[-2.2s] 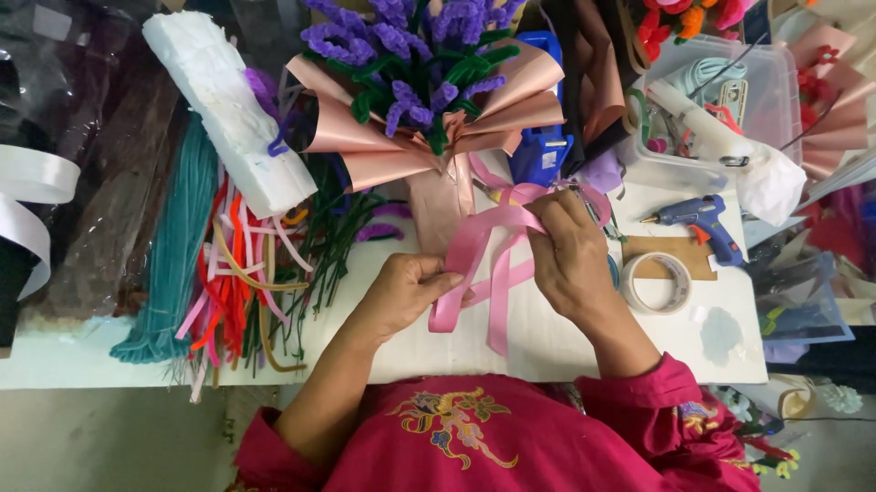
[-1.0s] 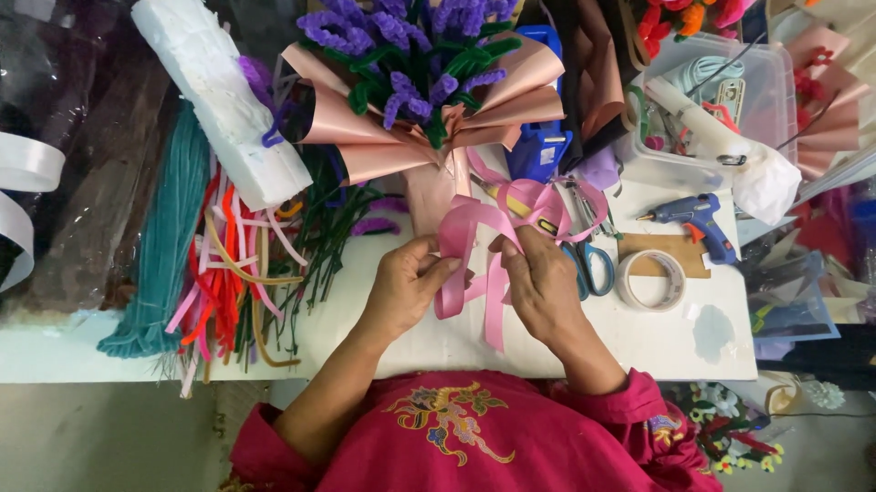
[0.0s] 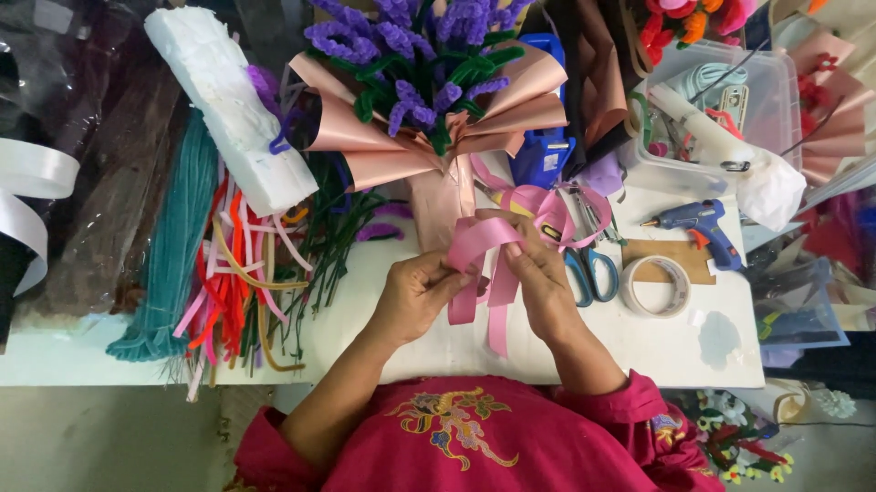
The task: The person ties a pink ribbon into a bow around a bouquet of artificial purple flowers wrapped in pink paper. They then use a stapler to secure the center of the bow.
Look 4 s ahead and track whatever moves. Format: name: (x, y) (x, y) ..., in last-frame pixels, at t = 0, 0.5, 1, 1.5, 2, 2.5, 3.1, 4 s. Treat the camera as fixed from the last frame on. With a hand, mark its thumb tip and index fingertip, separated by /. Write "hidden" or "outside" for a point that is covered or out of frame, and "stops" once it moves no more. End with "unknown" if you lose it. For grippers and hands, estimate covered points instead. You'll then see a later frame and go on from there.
wide pink satin ribbon bow: (472, 257) (471, 259) (469, 258) (466, 261) (454, 254) (456, 257) (451, 248) (435, 247)
left hand: (475, 273)/(476, 276) (474, 282)/(469, 285) (473, 280)/(471, 274) (466, 283)/(464, 279) (452, 271)/(447, 278) (458, 273)/(453, 274) (443, 272)/(427, 225) (431, 261)/(397, 214)
right hand: (503, 238)/(468, 230) (498, 209)/(460, 199) (486, 209)/(461, 238) (477, 217)/(439, 221) (471, 238)/(465, 256) (473, 259)/(466, 258) (465, 263)/(472, 270) (469, 261)/(474, 252)

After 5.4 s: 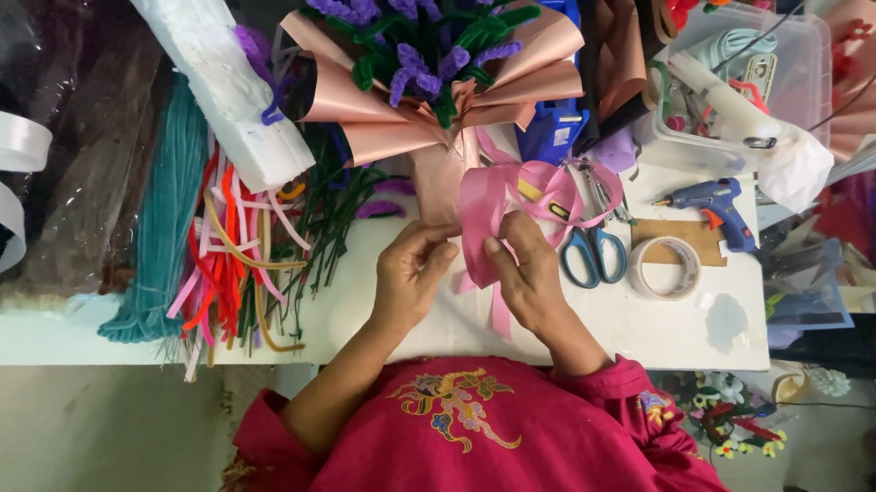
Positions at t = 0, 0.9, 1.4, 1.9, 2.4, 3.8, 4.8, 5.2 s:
wide pink satin ribbon bow: (482, 227) (461, 235) (456, 236) (465, 227) (462, 228) (498, 241) (497, 238) (492, 193)
left hand: (458, 243)/(462, 228) (463, 251)/(463, 248) (467, 251)/(465, 255) (483, 243)/(477, 245) (489, 239)/(485, 239) (512, 256)/(504, 254) (508, 254)/(498, 256) (499, 202)/(488, 209)
right hand: (494, 240)/(496, 249) (470, 255)/(484, 269) (469, 261)/(479, 274) (490, 242)/(489, 240) (492, 236)/(490, 236) (527, 250)/(523, 240) (520, 248)/(518, 238) (516, 207)/(514, 205)

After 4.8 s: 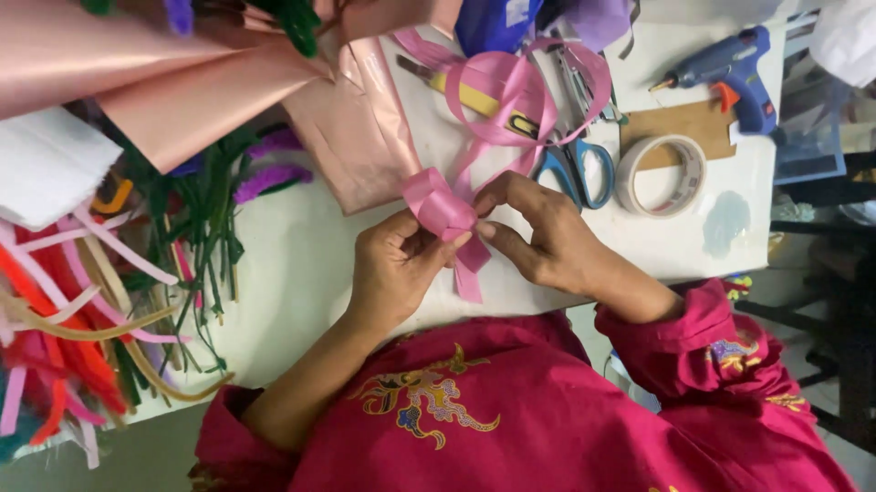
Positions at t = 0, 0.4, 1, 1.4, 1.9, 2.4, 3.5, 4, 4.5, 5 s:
wide pink satin ribbon bow: (445, 213) (422, 173) outside outside outside outside outside outside outside outside
left hand: (463, 234)/(451, 236) (435, 189)/(419, 200) outside outside outside outside/(459, 4) outside outside outside outside
right hand: (479, 226)/(474, 209) (463, 189)/(459, 184) outside outside outside outside outside outside/(425, 30) outside/(433, 28) outside/(417, 15)

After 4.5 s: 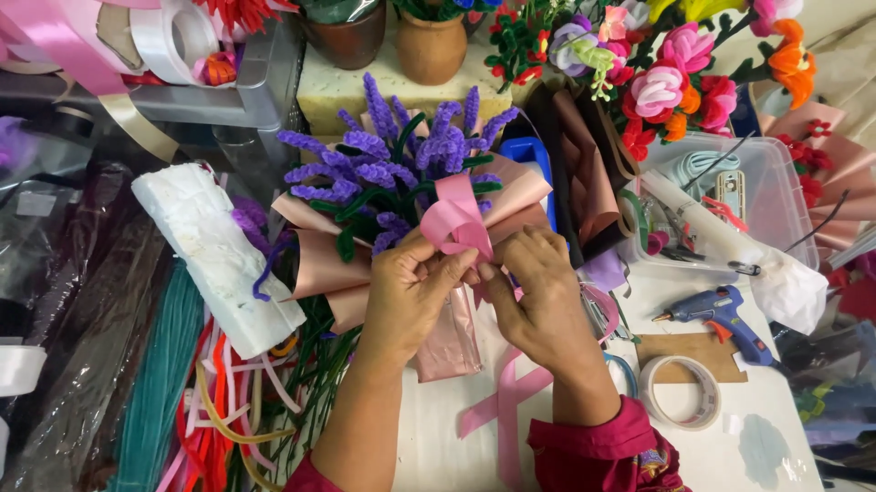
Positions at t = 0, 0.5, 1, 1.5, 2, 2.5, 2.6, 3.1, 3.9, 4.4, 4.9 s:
wide pink satin ribbon bow: (460, 227) (449, 229) (418, 226) (416, 224) (394, 231) (388, 245) (386, 250) (389, 250) (477, 261) (479, 267) (479, 272)
narrow pink ribbon strip: (602, 307) (602, 307) (602, 307) (602, 307) (602, 307) (583, 307) (570, 306) (524, 328) (567, 298) (538, 294) (536, 337)
left hand: (475, 252)/(477, 248) (464, 255)/(465, 251) (431, 241)/(428, 243) (425, 234)/(424, 237) (395, 246)/(395, 244) (386, 264)/(390, 256) (388, 266)/(393, 261) (392, 267)/(392, 258) (469, 271)/(479, 263) (480, 275)/(486, 266) (502, 291)/(504, 277)
right hand: (482, 264)/(492, 280) (479, 271)/(485, 277) (485, 301)/(484, 283) (474, 290)/(486, 294) (527, 313)/(515, 283) (504, 316)/(497, 299) (493, 319)/(476, 285) (519, 295)/(508, 279) (644, 371)/(596, 296) (567, 345)/(536, 305) (531, 319)/(510, 304)

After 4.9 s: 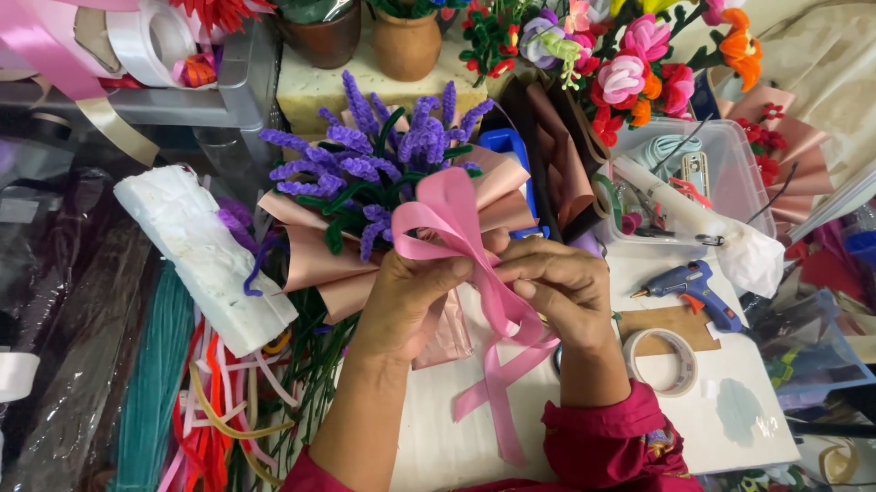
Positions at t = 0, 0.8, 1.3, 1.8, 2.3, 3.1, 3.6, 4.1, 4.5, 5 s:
wide pink satin ribbon bow: (468, 250) (446, 234) (464, 233) (466, 237) (460, 240) (481, 237) stops
narrow pink ribbon strip: (524, 307) (506, 272) (499, 238) (497, 241) (526, 241) (519, 299) (512, 313) (503, 310) (506, 311) (508, 316)
left hand: (490, 265)/(491, 252) (438, 250)/(439, 233) (468, 257)/(466, 254) (467, 254)/(465, 241) (469, 249)/(472, 243) (481, 248)/(482, 241) (488, 246)/(485, 250) (494, 246)/(488, 253) (499, 257)/(484, 261) (497, 254)/(486, 269)
right hand: (518, 292)/(498, 280) (526, 285)/(503, 263) (514, 264)/(494, 245) (514, 261)/(492, 245) (559, 260)/(532, 233) (526, 274)/(495, 250) (516, 254)/(505, 224) (514, 251)/(515, 264) (510, 255)/(514, 261) (504, 259)/(508, 264)

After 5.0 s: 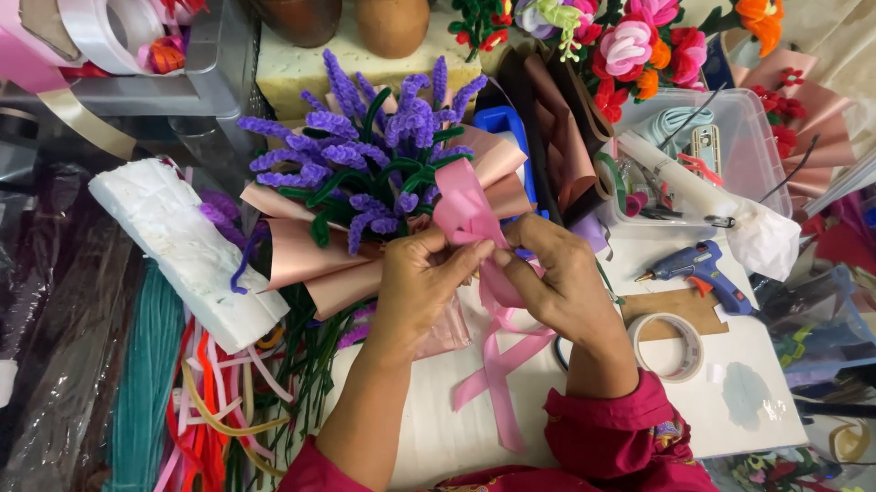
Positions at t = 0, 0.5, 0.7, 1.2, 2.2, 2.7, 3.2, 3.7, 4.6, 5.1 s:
wide pink satin ribbon bow: (480, 230) (482, 228) (482, 225) (477, 224) (467, 230) (426, 212) (419, 213) (469, 232) (468, 239) (400, 295)
narrow pink ribbon strip: (504, 312) (502, 312) (502, 309) (502, 306) (519, 310) (497, 309) (507, 321) (520, 297) (526, 282) (550, 288)
left hand: (492, 245)/(481, 261) (495, 239)/(483, 258) (491, 237)/(478, 257) (486, 236)/(477, 249) (476, 232)/(470, 244) (427, 220)/(424, 229) (415, 220)/(417, 225) (485, 249)/(475, 250) (506, 262)/(499, 275) (406, 290)/(410, 303)
right hand: (500, 251)/(504, 256) (504, 237)/(503, 241) (503, 237)/(505, 240) (495, 241)/(498, 244) (528, 229)/(504, 234) (489, 287)/(495, 281) (466, 313)/(466, 295) (522, 259)/(523, 240) (508, 258)/(513, 262) (441, 281)/(431, 267)

